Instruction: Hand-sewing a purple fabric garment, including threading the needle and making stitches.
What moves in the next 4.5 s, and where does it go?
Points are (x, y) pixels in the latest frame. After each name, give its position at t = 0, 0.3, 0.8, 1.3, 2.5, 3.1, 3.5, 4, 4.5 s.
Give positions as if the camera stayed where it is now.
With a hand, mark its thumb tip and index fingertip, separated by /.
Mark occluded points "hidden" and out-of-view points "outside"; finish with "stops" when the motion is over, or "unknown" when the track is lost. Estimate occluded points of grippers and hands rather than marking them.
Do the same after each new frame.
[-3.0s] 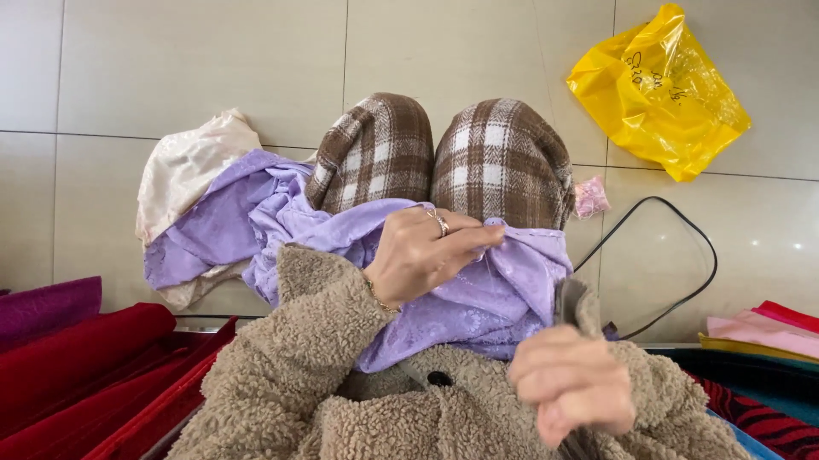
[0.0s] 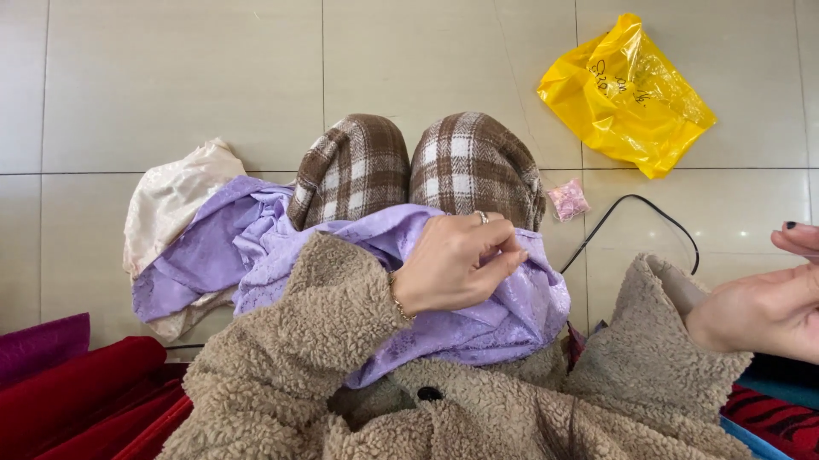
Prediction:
purple satin garment: (442, 326) (422, 301) stops
thin pale sewing thread: hidden hidden hidden hidden (610, 222) (560, 211) (536, 209) (529, 196) (495, 171)
left hand: (516, 251)/(508, 258) (516, 264)/(521, 236) (616, 263)/(596, 215) (584, 258)/(573, 259) (516, 232)/(525, 221) (480, 214)/(489, 224) (452, 213)/(457, 220) (460, 188)/(465, 193) (453, 184)/(454, 152)
right hand: (818, 259)/(799, 239) outside/(802, 225) (818, 234)/(806, 212) (813, 233)/(797, 219) outside/(760, 216) (719, 183)/(739, 195) (682, 186)/(703, 199) (653, 171)/(672, 175) (550, 163)/(572, 150)

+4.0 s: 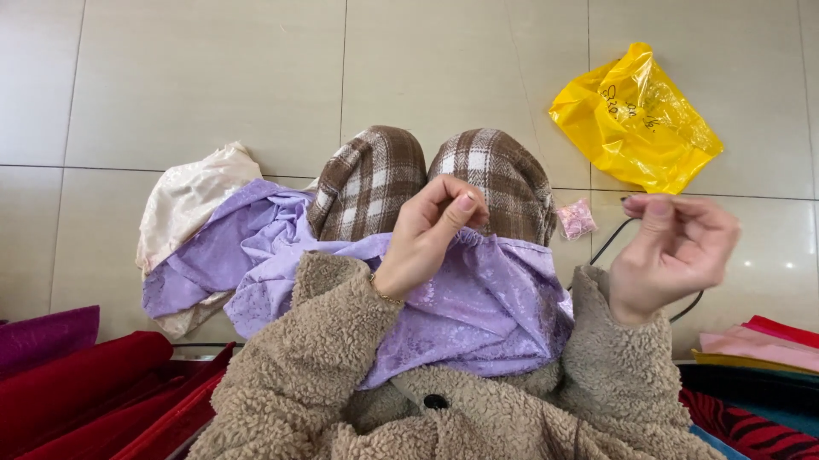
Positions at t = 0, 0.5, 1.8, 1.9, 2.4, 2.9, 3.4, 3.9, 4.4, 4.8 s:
sewing needle: hidden hidden hidden hidden hidden hidden hidden hidden (606, 163) (585, 164)
thin pale sewing thread: (537, 212) (504, 185) (527, 212) (533, 205) (522, 195) (512, 185) (517, 181) (540, 176) (514, 189) (520, 201)
left hand: (469, 201)/(474, 206) (462, 196)/(464, 165) (486, 217)/(483, 209) (476, 212)/(475, 208) (489, 219)/(472, 232) (449, 199)/(451, 170) (455, 198)/(457, 179) (483, 188)/(492, 177) (464, 184)/(474, 181) (462, 214)/(477, 215)
right hand: (660, 192)/(679, 197) (558, 179)/(580, 168) (596, 188)/(604, 179) (659, 186)/(681, 193) (653, 168)/(653, 176) (618, 157)/(629, 169) (612, 157)/(616, 156) (619, 153)/(624, 158) (589, 164)/(596, 168) (586, 170)/(594, 172)

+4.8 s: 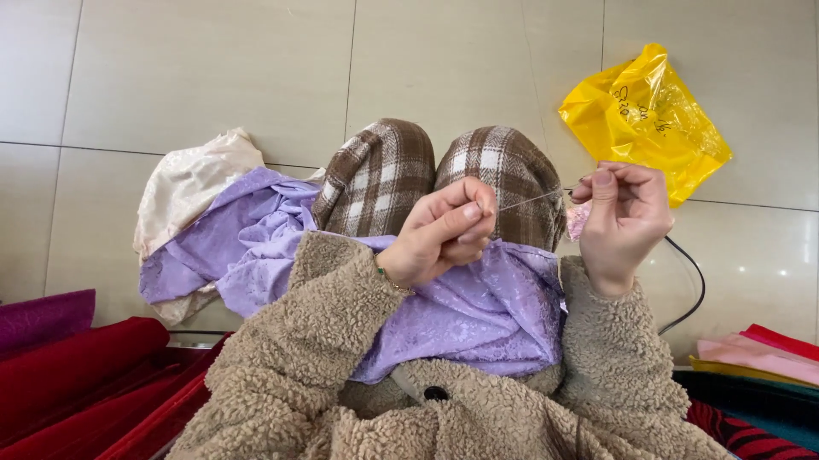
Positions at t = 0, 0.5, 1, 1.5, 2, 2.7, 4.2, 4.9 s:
sewing needle: (599, 165) (661, 169) (739, 175) (743, 179) (691, 192) hidden hidden outside
thin pale sewing thread: (531, 199) (529, 194) (544, 197) (554, 207) (524, 198) (532, 202) hidden hidden
left hand: (473, 211)/(488, 212) (447, 213)/(458, 167) (464, 210)/(471, 186) (488, 217)/(491, 207) (463, 188)/(461, 194) (422, 190)/(425, 195) (518, 236)/(531, 214) (592, 236)/(635, 197)
right hand: (599, 171)/(607, 173) (647, 171)/(654, 173) (698, 179)/(700, 184) (691, 183)/(693, 186) (640, 195)/(650, 198) (674, 184)/(682, 188) (784, 162)/(781, 165) (789, 191)/(791, 194)

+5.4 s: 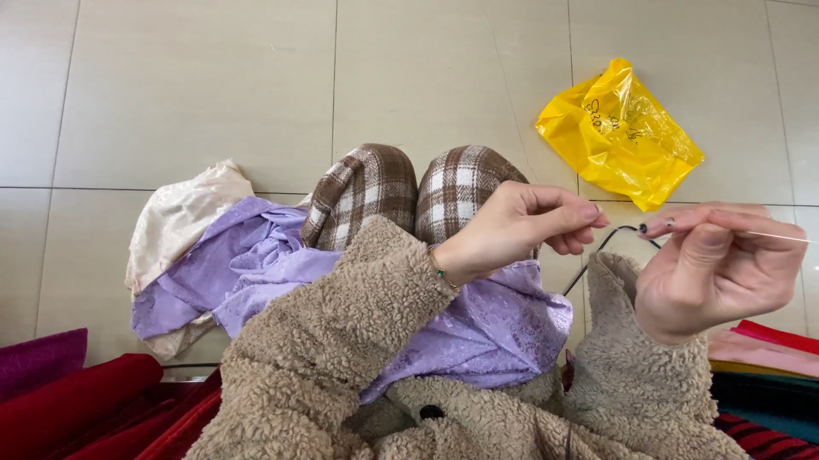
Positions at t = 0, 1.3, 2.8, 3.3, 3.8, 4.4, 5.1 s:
sewing needle: (776, 238) (614, 216) (587, 212) (586, 207) (576, 199) (568, 198) (578, 188)
thin pale sewing thread: (618, 222) (562, 234) (548, 227) (547, 224) (537, 216) (537, 220) (538, 209)
left hand: (585, 214)/(597, 223) (532, 229)/(547, 236) (537, 241)/(544, 230) (531, 233)/(544, 217) (523, 218)/(537, 161) (527, 222)/(534, 160) (521, 215)/(525, 205)
right hand: (721, 223)/(727, 221) (585, 229)/(617, 203) (554, 228)/(558, 215) (553, 222)/(561, 209) (545, 220)/(551, 208) (546, 219)/(551, 212) (557, 202)/(553, 205)

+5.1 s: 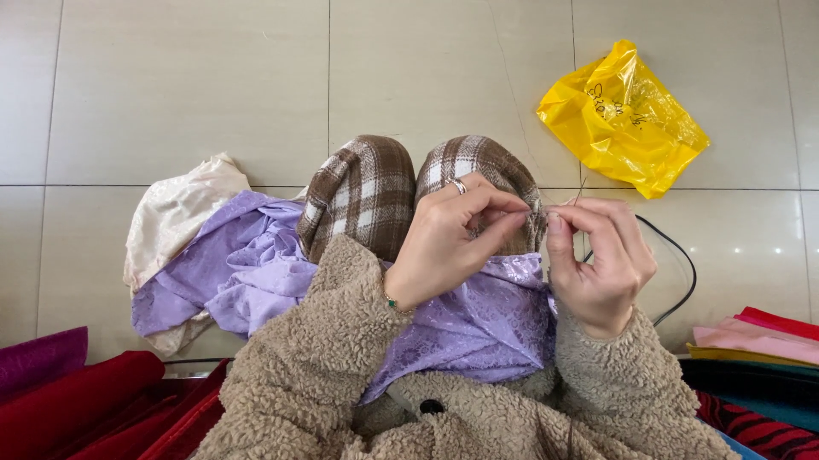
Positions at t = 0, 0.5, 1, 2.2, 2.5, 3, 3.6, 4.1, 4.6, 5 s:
sewing needle: (580, 190) hidden hidden hidden hidden (714, 214) (720, 184) (640, 202) (566, 219) hidden
thin pale sewing thread: (539, 212) (532, 215) (560, 213) (493, 207) (580, 203) (565, 181) (543, 186) (570, 223) (539, 222) (528, 225)
left hand: (522, 219)/(526, 209) (497, 226)/(497, 218) (488, 238)/(479, 238) (418, 173)/(395, 216) (539, 205)/(504, 243) (499, 165)/(481, 179) (484, 170)/(480, 143) (539, 244)/(556, 239) (524, 223)/(534, 218) (518, 221)/(522, 216)
right hand: (558, 205)/(555, 207) (586, 198)/(577, 196) (679, 185)/(714, 224) (560, 217)/(582, 227) (631, 195)/(654, 206) (675, 191)/(698, 209) (678, 191)/(689, 188) (615, 188)/(625, 184) (548, 220)/(552, 221) (532, 234)/(530, 230)

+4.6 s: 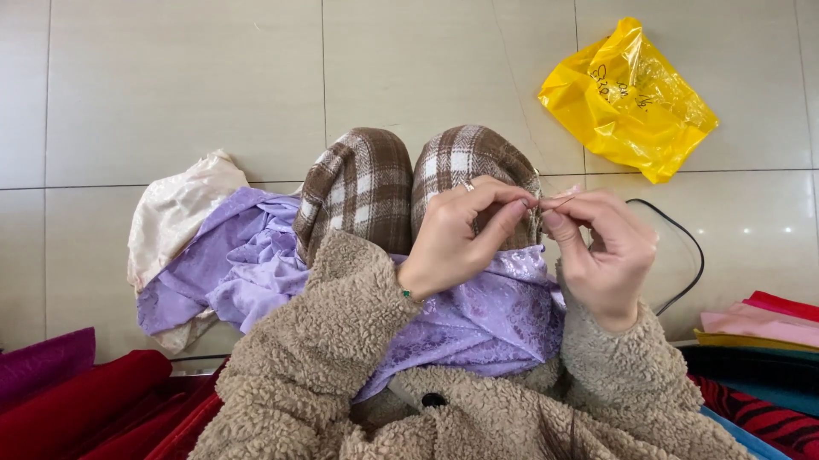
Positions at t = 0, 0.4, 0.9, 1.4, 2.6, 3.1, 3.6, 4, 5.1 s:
sewing needle: (564, 202) hidden hidden hidden (729, 166) (637, 183) (721, 146) hidden hidden
thin pale sewing thread: (536, 206) (525, 209) (522, 232) (534, 245) (558, 218) (525, 215) (560, 194) hidden hidden
left hand: (521, 207)/(531, 202) (515, 205)/(519, 200) (516, 212)/(524, 210) (513, 227)/(520, 225) (494, 220)/(493, 213) (470, 191)/(478, 210) (502, 203)/(512, 209) (541, 242)/(538, 237) (556, 175)/(564, 162)
right hand: (546, 204)/(550, 205) (530, 218)/(527, 215) (522, 246)/(516, 253) (560, 239)/(553, 247) (687, 194)/(693, 175) (622, 195)/(627, 185) (686, 161)/(696, 151) (724, 145)/(716, 150) (742, 173)/(760, 180)

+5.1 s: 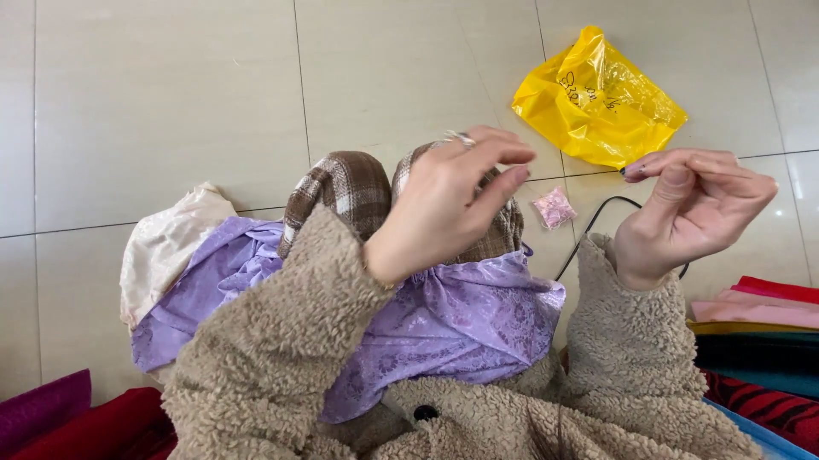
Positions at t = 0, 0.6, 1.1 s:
thin pale sewing thread: hidden (585, 186) (550, 209)
left hand: (516, 175)/(523, 163) (545, 223)/(559, 217) (531, 218)/(546, 203)
right hand: (686, 158)/(705, 163) (646, 136)/(658, 134) (552, 215)/(575, 194)

